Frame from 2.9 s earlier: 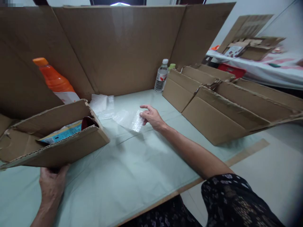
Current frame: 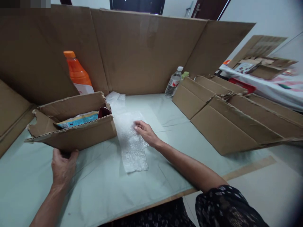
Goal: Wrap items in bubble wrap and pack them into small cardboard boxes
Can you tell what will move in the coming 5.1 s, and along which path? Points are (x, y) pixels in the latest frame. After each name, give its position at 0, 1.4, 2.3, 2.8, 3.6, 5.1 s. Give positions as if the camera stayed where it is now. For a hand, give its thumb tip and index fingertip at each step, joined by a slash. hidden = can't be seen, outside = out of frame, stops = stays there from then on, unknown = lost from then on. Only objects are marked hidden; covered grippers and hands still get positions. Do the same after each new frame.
bubble wrap strip: (134, 153) (134, 153) (134, 153) (134, 153) (138, 148) (133, 149)
bubble wrap strip: (129, 125) (151, 139) (134, 175) (133, 152) (134, 153) (131, 150)
left hand: (77, 149)/(68, 151) (77, 167)/(62, 153) (113, 175)/(122, 161) (124, 154)/(121, 159) (124, 172)/(130, 156) (121, 153)/(115, 143)
right hand: (134, 128)/(133, 126) (154, 135)/(155, 126) (139, 169)/(137, 157) (154, 161)/(149, 151) (139, 162)/(135, 163) (137, 156)/(133, 150)

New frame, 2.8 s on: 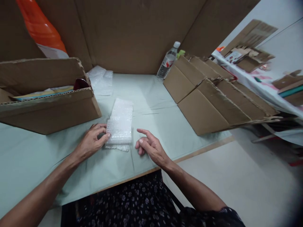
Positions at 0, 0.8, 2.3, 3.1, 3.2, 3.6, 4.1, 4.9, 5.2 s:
bubble wrap strip: (121, 119) (119, 126) (117, 128) (113, 135) (113, 132) (114, 109) (47, 85) (54, 87) (54, 87)
bubble wrap strip: (119, 131) (119, 132) (117, 130) (113, 135) (113, 132) (113, 108) (44, 84) (54, 87) (54, 87)
left hand: (109, 133)/(107, 138) (109, 150)/(115, 135) (106, 132)/(100, 122) (114, 141)/(106, 125) (109, 138)/(102, 123) (43, 115)/(21, 94) (42, 125)/(44, 117) (23, 135)/outside (44, 119)/(21, 107)
right hand: (139, 139)/(135, 131) (125, 141)/(121, 142) (123, 135)/(119, 129) (118, 146)/(114, 135) (117, 139)/(115, 137) (117, 111)/(116, 109) (61, 82)/(56, 83) (104, 74)/(100, 70) (93, 108)/(91, 94)

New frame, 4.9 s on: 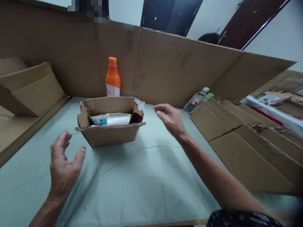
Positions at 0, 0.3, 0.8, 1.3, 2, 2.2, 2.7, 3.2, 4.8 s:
small cardboard box with blue snack packet: (111, 124) (111, 120) (137, 144) (137, 134) (204, 122) stops
left hand: (88, 148)/(68, 131) (102, 138)/(90, 126) (115, 173)/(106, 160) (126, 155)/(116, 142) (198, 142)/(187, 126) (204, 141)/(194, 125) (181, 156)/(182, 150) (145, 183)/(151, 173) (54, 179)/(26, 156)
right hand: (153, 113)/(149, 109) (134, 135)/(134, 123) (170, 174)/(170, 155) (163, 167)/(170, 129) (197, 140)/(218, 134) (199, 141)/(213, 136) (199, 148)/(196, 148) (163, 162)/(159, 150) (130, 148)/(126, 138)

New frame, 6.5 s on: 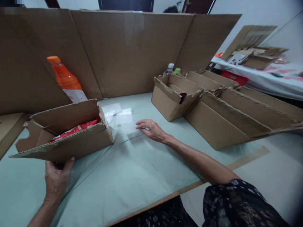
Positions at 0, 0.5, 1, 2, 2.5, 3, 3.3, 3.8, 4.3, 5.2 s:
small cardboard box with red snack packet: (64, 134) (70, 133) stops
bubble wrap strip: (127, 122) (134, 152) (136, 154) (136, 140) (134, 139) (134, 141) (134, 140) (136, 144) (138, 147) (134, 151)
left hand: (74, 153)/(60, 151) (117, 187)/(119, 171) (131, 177)/(137, 174) (133, 154)/(126, 141) (128, 154)/(125, 142) (129, 156)/(128, 146) (130, 153)/(127, 143) (130, 157)/(131, 148) (130, 160)/(131, 149) (130, 155)/(128, 145)
right hand: (139, 128)/(135, 129) (143, 170)/(138, 168) (135, 138)/(134, 139) (143, 155)/(136, 143) (141, 166)/(136, 159) (143, 158)/(138, 153) (140, 160)/(136, 153) (143, 158)/(138, 151) (142, 156)/(137, 153) (138, 155)/(136, 146)

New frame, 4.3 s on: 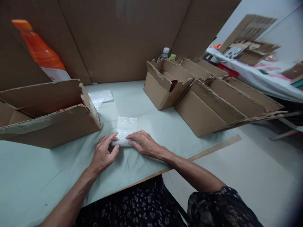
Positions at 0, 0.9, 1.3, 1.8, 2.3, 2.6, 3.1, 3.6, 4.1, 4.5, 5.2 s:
small cardboard box with red snack packet: (48, 115) (48, 115) (48, 115) (48, 115) (50, 116) (49, 116) (46, 116) (43, 117) (56, 116) (96, 113) (64, 136)
bubble wrap strip: (126, 132) (122, 136) (120, 138) (121, 142) (116, 130) (67, 103) (11, 113) (38, 123) (73, 132) stops
left hand: (117, 144)/(119, 134) (117, 140)/(115, 130) (116, 143)/(113, 127) (116, 144)/(115, 132) (35, 138)/(34, 134) (41, 142)/(41, 140) (41, 142)/(40, 140) (40, 143)/(33, 140) (41, 136)/(18, 130) (72, 141)/(61, 129) unknown
right hand: (130, 141)/(125, 138) (125, 140)/(124, 132) (126, 142)/(123, 135) (126, 142)/(123, 136) (119, 131)/(120, 128) (80, 98)/(84, 93) (40, 105)/(39, 102) (60, 117)/(63, 119) (92, 114)/(89, 98) (114, 123)/(113, 110) (109, 154)/(106, 109)

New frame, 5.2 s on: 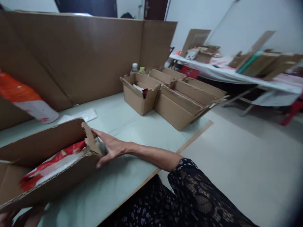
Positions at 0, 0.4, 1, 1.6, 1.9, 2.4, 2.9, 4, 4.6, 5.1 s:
small cardboard box with red snack packet: (47, 165) (125, 135) (170, 118) (166, 115) stops
bubble wrap strip: (59, 167) (59, 167) (59, 167) (59, 167) hidden hidden hidden hidden (148, 141) (138, 146)
right hand: (99, 170)/(89, 128) (152, 158)/(158, 124) (176, 143)/(192, 129) (172, 153)/(172, 141) (170, 153)/(169, 143) (169, 153)/(167, 143) (169, 153)/(165, 145) (160, 116)/(159, 116) (179, 112)/(173, 111) (176, 105)/(171, 103)

